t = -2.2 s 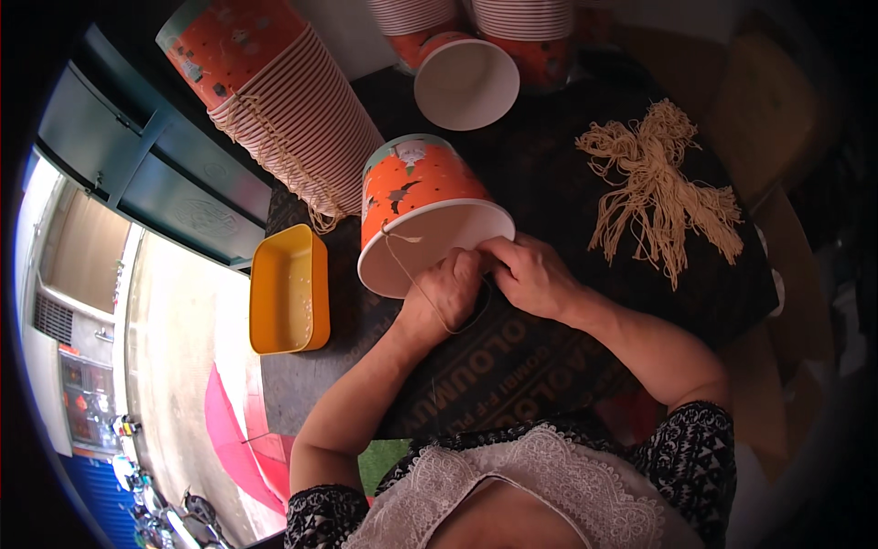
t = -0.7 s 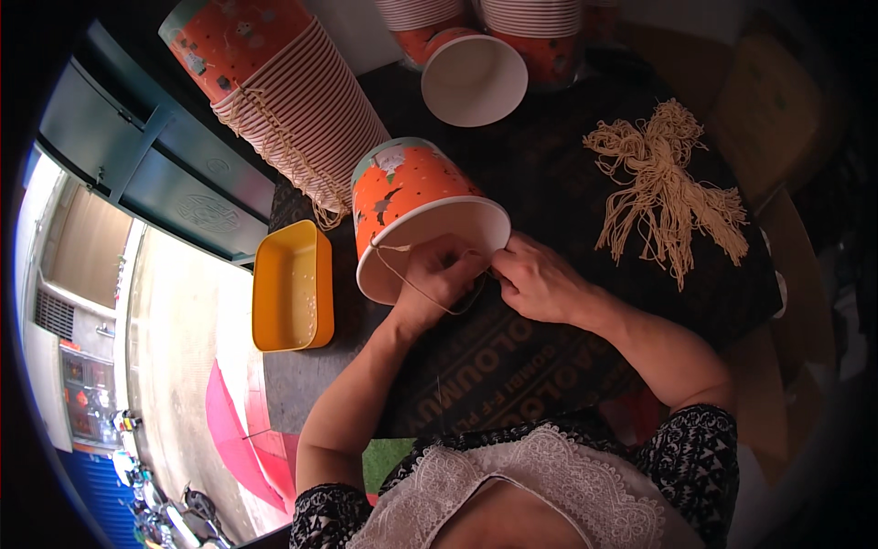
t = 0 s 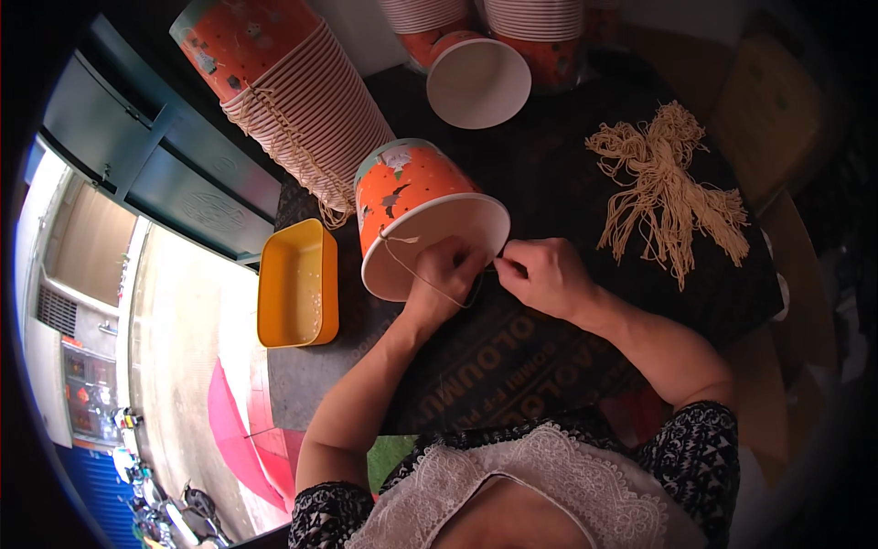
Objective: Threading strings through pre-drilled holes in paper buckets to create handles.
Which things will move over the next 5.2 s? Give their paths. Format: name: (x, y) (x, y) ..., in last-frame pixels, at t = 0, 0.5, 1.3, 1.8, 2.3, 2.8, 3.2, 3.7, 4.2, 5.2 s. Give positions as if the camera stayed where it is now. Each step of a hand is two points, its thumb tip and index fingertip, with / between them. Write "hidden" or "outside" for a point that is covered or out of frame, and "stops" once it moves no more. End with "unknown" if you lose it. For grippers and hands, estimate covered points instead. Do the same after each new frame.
left hand: (480, 256)/(473, 262) (482, 255)/(483, 258) (474, 253)/(479, 266) (476, 251)/(479, 264) (476, 264)/(477, 262) (478, 262)/(479, 256) (490, 258)/(490, 256) (488, 252)/(489, 256) (479, 252)/(482, 243) (473, 266)/(474, 251)
right hand: (509, 267)/(508, 260) (494, 267)/(478, 232) (515, 264)/(511, 263) (508, 270)/(505, 264) (499, 262)/(504, 259) (501, 247)/(501, 231) (499, 256)/(494, 235) (500, 259)/(499, 249) stops

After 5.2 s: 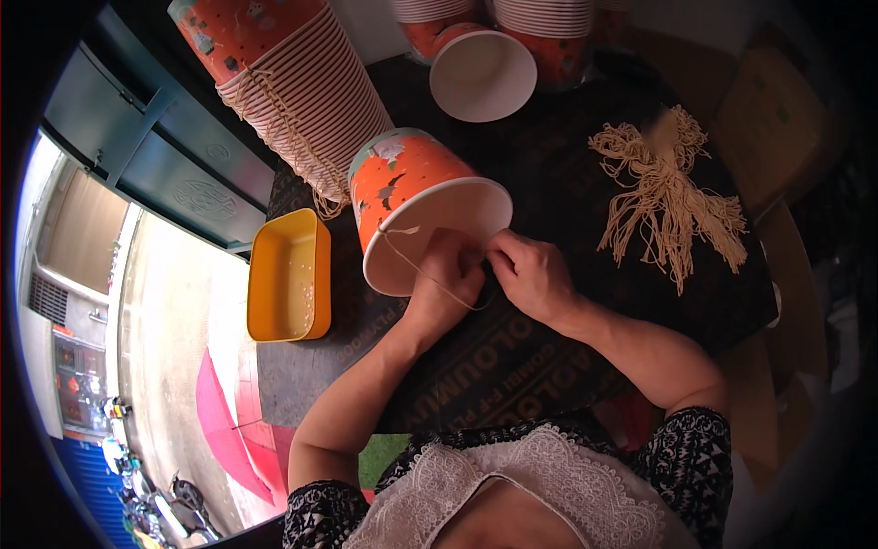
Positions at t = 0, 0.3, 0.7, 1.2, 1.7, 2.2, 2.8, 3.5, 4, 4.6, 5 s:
beige string: (442, 287) (444, 282) (445, 283) (445, 281) (442, 282) (442, 281) (443, 284) (442, 281) (441, 279) (446, 267) (450, 247)
left hand: (471, 263)/(472, 247) (472, 266)/(474, 252) (473, 267)/(475, 257) (474, 265)/(474, 257) (472, 262)/(471, 255) (470, 261)/(468, 250) (474, 264)/(472, 254) (469, 261)/(466, 253) (463, 258)/(460, 254) (457, 252)/(453, 254) (453, 248)/(450, 248)
right hand: (493, 253)/(494, 248) (492, 253)/(493, 248) (493, 253)/(496, 246) (492, 259)/(494, 257) (493, 262)/(495, 260) (492, 257)/(492, 254) (492, 255)/(491, 251) (497, 258)/(496, 251) (495, 263)/(498, 260) (498, 270)/(501, 272) (495, 243)/(509, 246)

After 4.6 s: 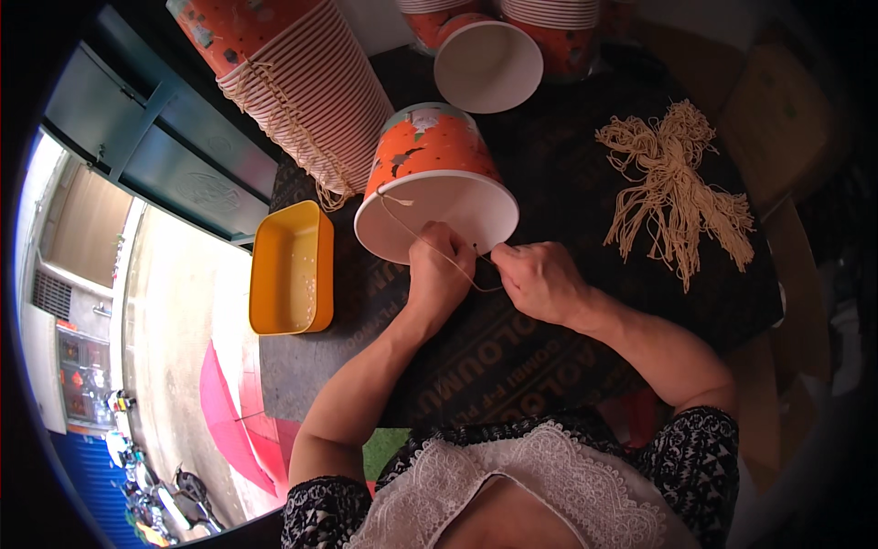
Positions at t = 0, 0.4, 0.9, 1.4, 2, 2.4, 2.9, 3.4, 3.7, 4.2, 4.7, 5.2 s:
orange Halloween paper bucket: (435, 183) (429, 182) (428, 167) (323, 100) (307, 117) (308, 116) (320, 110) (346, 110) (338, 104) (279, 124) (283, 106) (269, 101)
beige string: (451, 262) (455, 242) (454, 231) (408, 189) (421, 205) (422, 214) (428, 224) (441, 233) (421, 232) (388, 231) (409, 217) (384, 197)
left hand: (462, 247)/(459, 248) (458, 242)/(455, 242) (413, 280)/(418, 286) (186, 145)/(201, 118) (173, 155)/(198, 146) (165, 161)/(194, 149) (167, 149)/(200, 142) (179, 150)/(210, 142) (173, 156)/(206, 139) (155, 167)/(191, 117) (156, 167)/(190, 129) (143, 177)/(170, 161)
right hand: (504, 265)/(507, 268) (500, 238)/(515, 241) (501, 200)/(509, 228) (449, 79)/(457, 96) (429, 75)/(430, 84) (417, 82)/(436, 111) (424, 89)/(434, 95) (424, 94)/(420, 69) (425, 83)/(422, 64) (420, 115)/(426, 114) (431, 76)/(404, 69) (415, 136)/(410, 133)

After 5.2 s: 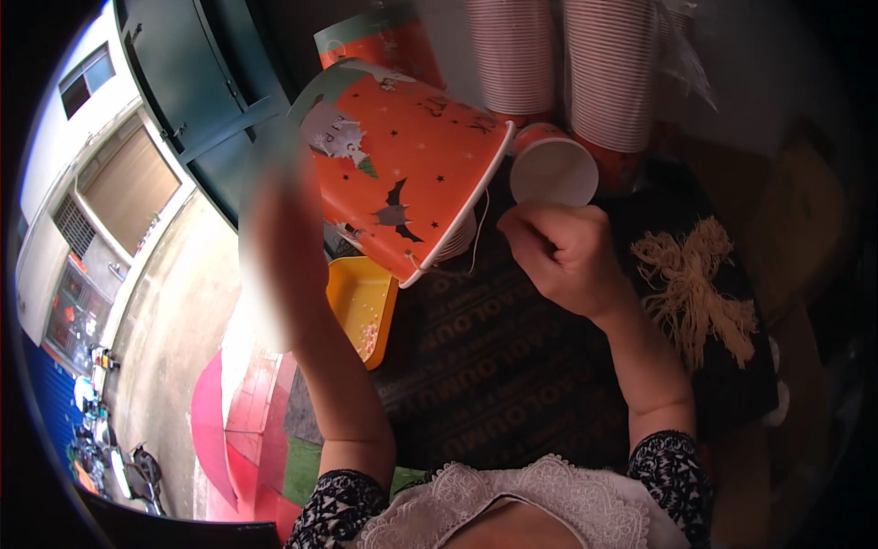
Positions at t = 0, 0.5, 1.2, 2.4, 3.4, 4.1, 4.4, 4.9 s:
orange Halloween paper bucket: (398, 165) (421, 169) (410, 156) (412, 163) (235, 106) (306, 23) (333, 9) (369, 24)
beige string: (471, 269) (490, 263) hidden (452, 284) (260, 155) (332, 91) (349, 70) (364, 101)
left hand: (270, 178)/(296, 176) (290, 173)/(311, 175) (294, 183)/(289, 186) (286, 182)/(295, 183) (171, 107)/(182, 114) (239, 10)/(243, 21) outside outside
right hand: (509, 230)/(506, 226) (470, 284)/(458, 234) (473, 248)/(490, 252) (472, 267)/(454, 249) (618, 194)/(589, 216) (607, 191)/(584, 216) (603, 192)/(582, 212) (589, 197)/(573, 214)

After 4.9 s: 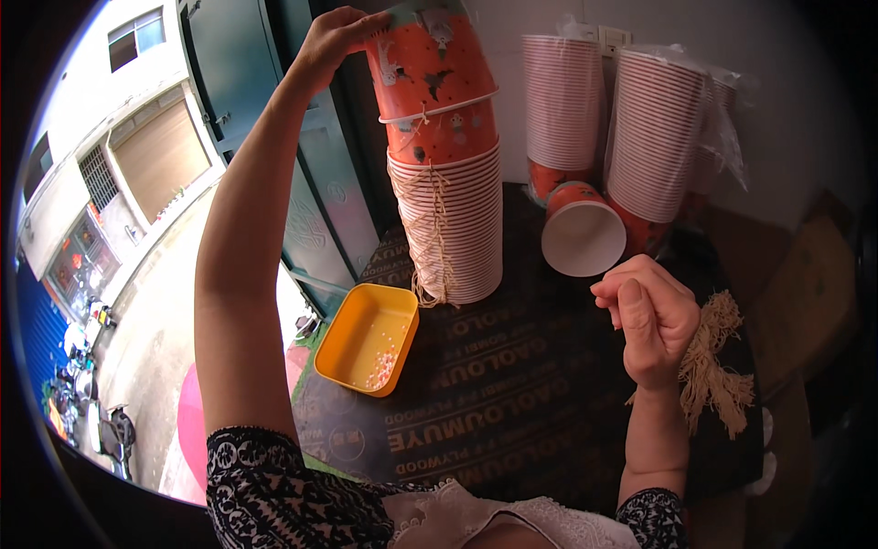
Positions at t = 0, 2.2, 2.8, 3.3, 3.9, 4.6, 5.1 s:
orange Halloween paper bucket: (429, 58) (436, 98) (437, 103) (437, 111) stops
beige string: (416, 137) (427, 171) (426, 174) hidden hidden hidden hidden
orange Halloween paper bucket: (583, 236) (583, 236) (583, 236) (583, 236) (580, 238) (574, 242) (590, 215)
orange Halloween paper bucket: (573, 192) (573, 192) (573, 192) (573, 192) (573, 192) (570, 195) (577, 264)
left hand: (379, 18)/(378, 22) (476, 11)/(450, 26) (476, 30)/(463, 49) (609, 153)/(599, 149) (546, 247)/(530, 241) (534, 255)/(529, 254) (539, 213)/(548, 215)
right hand: (620, 280)/(602, 292) (599, 275)/(589, 282) (596, 263)/(588, 273) (647, 219)/(636, 227) (615, 241)/(627, 239) (614, 249)/(620, 248) (632, 226)/(628, 214)

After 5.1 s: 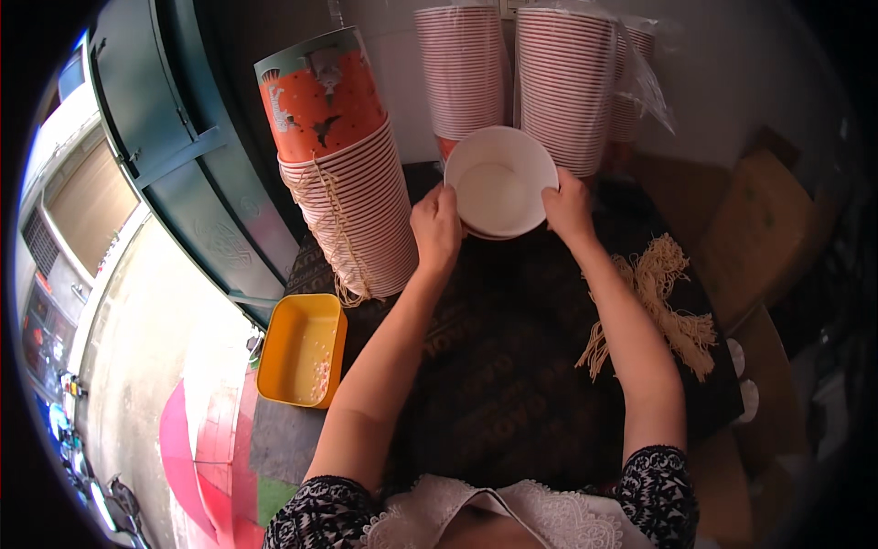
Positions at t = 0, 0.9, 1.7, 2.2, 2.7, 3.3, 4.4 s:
orange Halloween paper bucket: (501, 183) (491, 279) (435, 354) (426, 357) (427, 339) (425, 331) (436, 331)
orange Halloween paper bucket: (494, 236) (474, 217) stops
left hand: (445, 190)/(456, 191) (390, 274)/(413, 278) (379, 365)/(362, 303) (434, 400)/(413, 321) (415, 381)/(413, 356) (435, 388)/(430, 376) (430, 392)/(431, 382)
right hand: (549, 186)/(543, 175) (564, 238)/(563, 246) (487, 292)/(489, 286) (508, 322)/(499, 319) (471, 370)/(465, 357) (451, 389)/(446, 372) (442, 398)/(446, 389)

